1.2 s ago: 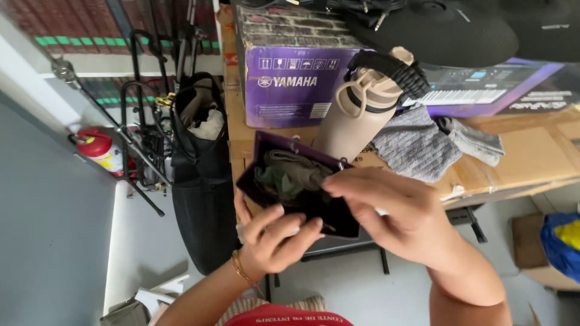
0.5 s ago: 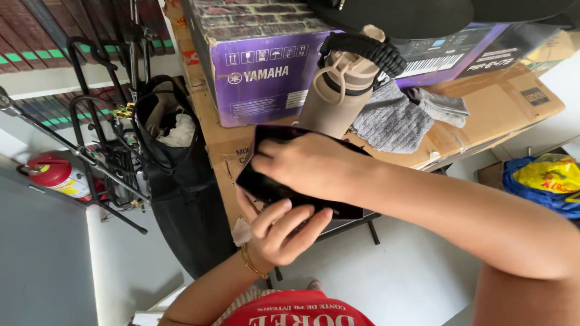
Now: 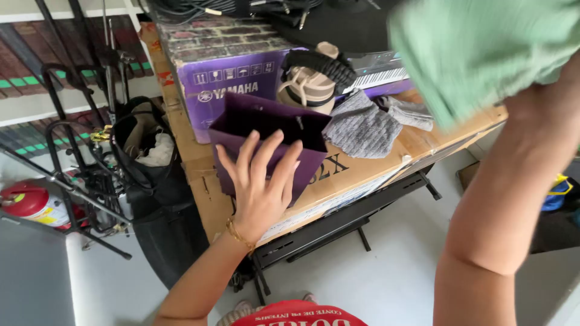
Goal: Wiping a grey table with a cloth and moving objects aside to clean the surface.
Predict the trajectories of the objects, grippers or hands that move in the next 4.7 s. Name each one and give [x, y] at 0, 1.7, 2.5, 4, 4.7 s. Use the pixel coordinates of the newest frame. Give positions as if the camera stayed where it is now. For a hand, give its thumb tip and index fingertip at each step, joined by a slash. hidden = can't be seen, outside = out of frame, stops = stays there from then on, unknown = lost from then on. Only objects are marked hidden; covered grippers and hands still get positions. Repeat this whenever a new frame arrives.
light green cloth: [480, 50] outside outside outside outside
beige water bottle with black handle: [308, 86] outside outside stops
left hand: [295, 162]/[298, 144] [374, 213]/[368, 204] outside outside outside
right hand: [573, 23]/outside outside outside outside outside

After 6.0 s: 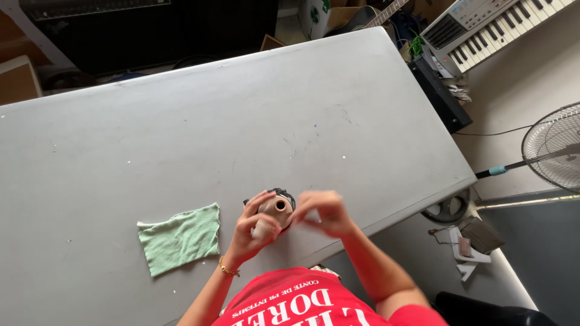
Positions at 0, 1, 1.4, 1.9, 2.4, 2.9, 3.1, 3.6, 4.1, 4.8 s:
beige water bottle with black handle: [273, 216] [250, 228] [234, 245] [226, 251] [224, 249] [222, 248] [252, 223] [296, 200] [290, 200] [290, 201]
left hand: [278, 232]/[276, 227] [228, 254]/[216, 238] [227, 266]/[195, 240] [214, 277]/[178, 254] [214, 279]/[180, 253] [218, 280]/[185, 253] [237, 268]/[218, 240] [291, 229]/[284, 204] [291, 218]/[277, 199] [291, 220]/[276, 194]
right hand: [300, 221]/[297, 218] [261, 253]/[262, 203] [241, 273]/[233, 222] [239, 274]/[226, 224] [238, 273]/[224, 223] [242, 272]/[237, 219] [269, 251]/[264, 218] [312, 203]/[304, 199] [308, 194]/[298, 189] [305, 192]/[293, 187]

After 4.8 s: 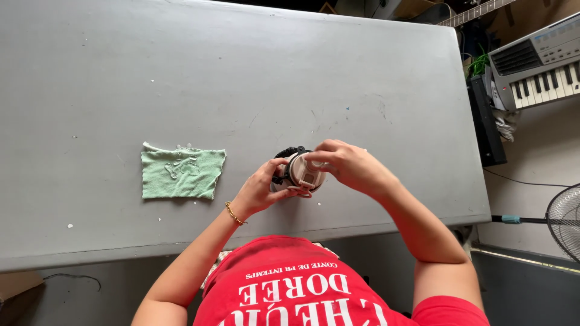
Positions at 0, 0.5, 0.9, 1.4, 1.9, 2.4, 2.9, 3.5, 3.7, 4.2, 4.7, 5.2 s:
light green cloth: [181, 172] [181, 172] [181, 172] [181, 172] [181, 172] [181, 172] [181, 172] [181, 172] [181, 172] [181, 172] [188, 166] [199, 158]
beige water bottle with black handle: [299, 172] [301, 171] [331, 199] outside outside outside outside outside outside hidden hidden hidden
left hand: [292, 192]/[286, 161] [301, 203]/[296, 152] [319, 219]/[330, 177] outside outside outside outside outside [388, 274]/[391, 271] [206, 207]/[208, 203] [157, 190]/[158, 184] [158, 161]/[151, 146]
right hand: [317, 168]/[307, 159] [301, 163]/[315, 153] [323, 192]/[340, 184] outside outside outside outside outside [410, 269]/[411, 261] [272, 223]/[272, 219] [213, 180]/[213, 173] [225, 139]/[229, 126]

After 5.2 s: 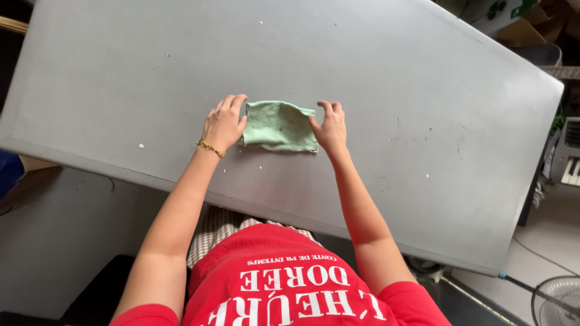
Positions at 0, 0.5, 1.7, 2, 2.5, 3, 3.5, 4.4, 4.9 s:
light green cloth: [279, 126] [284, 118] [349, 164] [208, 81] [298, 121] [289, 143] [317, 185] [352, 185] [262, 131]
left hand: [244, 117]/[244, 99] [226, 154]/[227, 146] [152, 114]/[157, 107] [138, 113]/[144, 108] [153, 106]/[159, 101] [197, 129]/[204, 120] [195, 125]/[203, 118] [163, 134]/[173, 129] [214, 120]/[222, 116]
right hand: [311, 117]/[319, 104] [273, 123]/[266, 110] [340, 155]/[362, 155] [193, 84]/[204, 65] [323, 127]/[314, 111] [307, 144]/[300, 130] [327, 199]/[328, 187] [350, 175]/[372, 175] [259, 137]/[271, 117]

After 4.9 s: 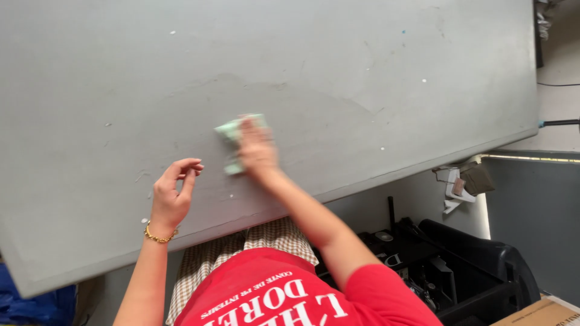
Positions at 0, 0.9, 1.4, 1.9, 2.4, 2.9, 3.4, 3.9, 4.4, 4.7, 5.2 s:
light green cloth: [243, 142] [443, 146] [369, 131] [455, 84] [535, 73] [497, 76] [325, 131] [455, 39] [532, 52] [394, 36] [521, 9]
left hand: [192, 169]/[197, 161] [330, 151]/[333, 144] [397, 149]/[405, 138] [481, 98]/[485, 94] [493, 77]/[498, 75] [475, 91]/[483, 88] [417, 97]/[423, 92] [409, 87]/[414, 82] [466, 49]/[473, 43] [476, 37]/[483, 31] [467, 37]/[474, 33]
right hand: [245, 147]/[244, 122] [443, 137]/[459, 129] [360, 138]/[370, 117] [452, 92]/[465, 78] [522, 72]/[545, 63] [482, 73]/[509, 62] [361, 117]/[363, 98] [447, 49]/[461, 43] [528, 35]/[536, 43] [400, 36]/[411, 8] [512, 7]/[525, 9]

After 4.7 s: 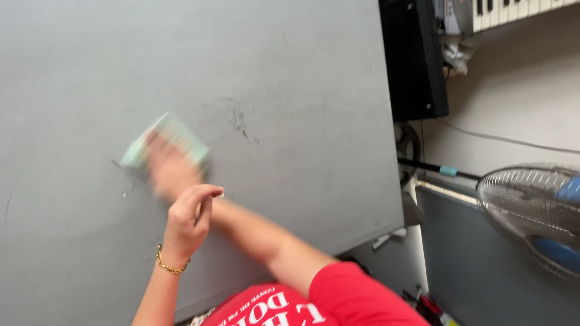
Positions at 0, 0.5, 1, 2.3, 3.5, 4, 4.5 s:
light green cloth: [166, 149] [367, 91] [333, 122] [371, 68] outside outside [159, 46]
left hand: [210, 196]/[216, 189] [208, 188]/[217, 184] [229, 175]/[239, 171] [215, 222]/[221, 216] [233, 171]/[239, 164] [221, 122]/[226, 114] [211, 125]/[216, 116]
right hand: [187, 142]/[191, 110] [353, 89]/[374, 89] [313, 131]/[330, 106] [348, 57]/[378, 49] outside outside [164, 70]/[155, 35]

